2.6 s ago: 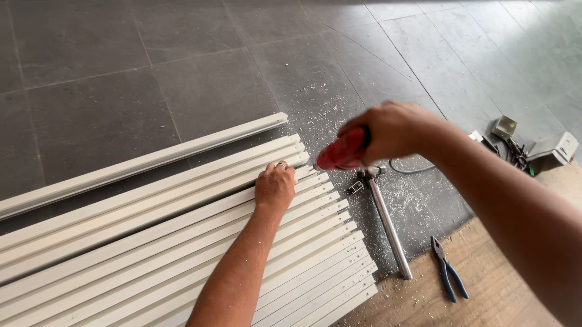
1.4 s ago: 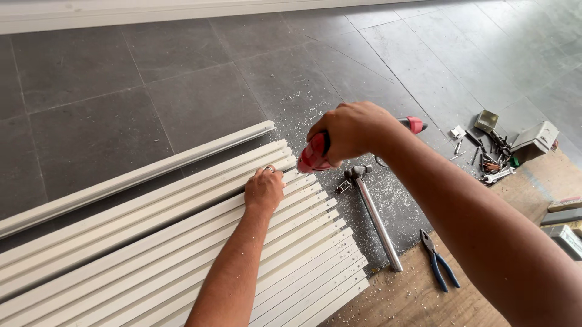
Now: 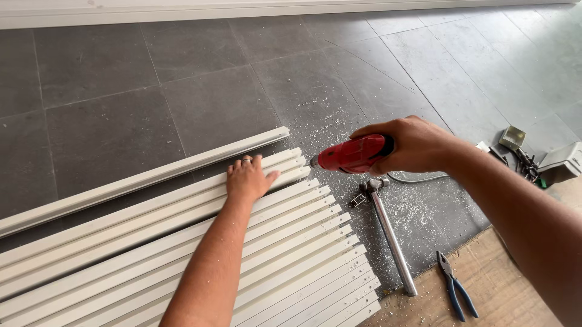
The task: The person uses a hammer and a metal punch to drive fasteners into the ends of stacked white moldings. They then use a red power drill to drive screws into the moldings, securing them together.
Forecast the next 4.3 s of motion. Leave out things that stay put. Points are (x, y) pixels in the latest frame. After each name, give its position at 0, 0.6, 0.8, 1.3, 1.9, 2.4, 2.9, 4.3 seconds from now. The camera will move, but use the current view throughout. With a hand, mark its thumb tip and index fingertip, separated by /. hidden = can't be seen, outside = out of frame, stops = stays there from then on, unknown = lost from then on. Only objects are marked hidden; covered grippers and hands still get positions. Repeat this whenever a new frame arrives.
red power drill: (356, 154) (349, 156) (341, 154) (335, 145) (333, 147) (323, 155) (344, 145) (329, 137)
left hand: (279, 171)/(258, 151) (284, 179)/(259, 162) stops
right hand: (369, 176)/(351, 136) (362, 174)/(344, 141) (355, 169)/(337, 141) (357, 161)/(334, 134) (355, 163)/(332, 136) (332, 170)/(321, 142) (362, 165)/(339, 129) (351, 148)/(328, 123)

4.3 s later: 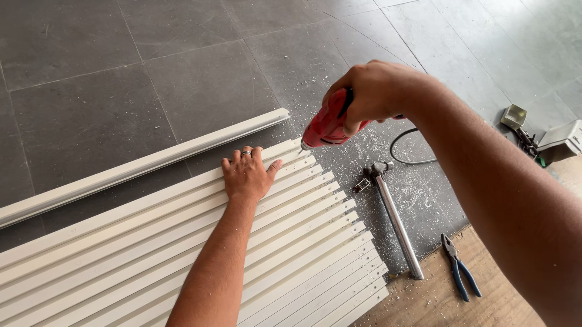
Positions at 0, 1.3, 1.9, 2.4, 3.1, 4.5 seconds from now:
red power drill: (332, 122) (342, 125) (339, 120) (321, 108) (319, 110) (329, 115)
left hand: (279, 163)/(256, 150) (271, 154)/(257, 153) (271, 155)/(258, 154) (270, 153)/(259, 153) (266, 152)/(254, 153) (271, 153)/(258, 152)
right hand: (357, 134)/(330, 106) (363, 145)/(336, 109) (358, 137)/(335, 103) (343, 123)/(322, 95) (343, 124)/(315, 99) (341, 137)/(324, 104)

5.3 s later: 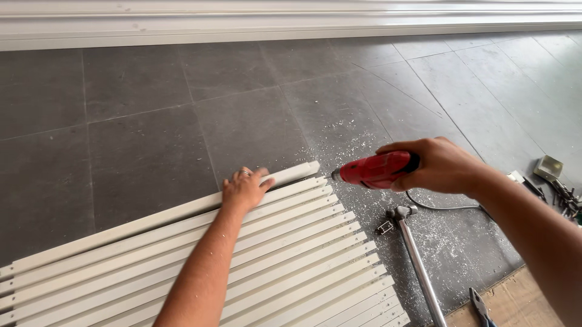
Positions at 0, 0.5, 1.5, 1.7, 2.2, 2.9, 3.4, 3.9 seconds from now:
red power drill: (377, 170) (358, 157) (342, 142) (342, 143) (347, 142) (332, 143) (346, 143) (342, 141)
single long white molding: (162, 219) (157, 217) (172, 217) (178, 214) stops
left hand: (272, 182)/(263, 174) (272, 184)/(266, 184) stops
right hand: (387, 189)/(377, 152) (365, 175)/(357, 141) (353, 156)/(355, 134) (353, 157)/(354, 134) (347, 157)/(342, 134) (341, 159)/(334, 132) (353, 157)/(344, 132) (352, 155)/(345, 130)

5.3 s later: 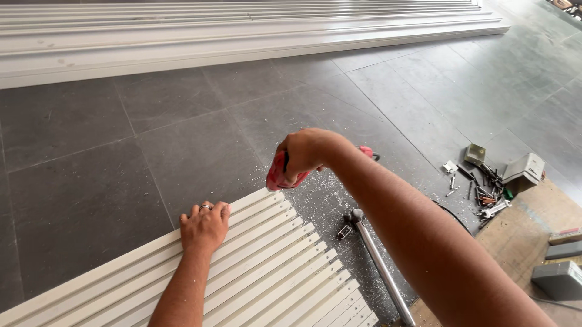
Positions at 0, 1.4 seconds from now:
red power drill: (286, 171) (310, 125)
right hand: (295, 183)/(280, 163) (307, 128)/(309, 117)

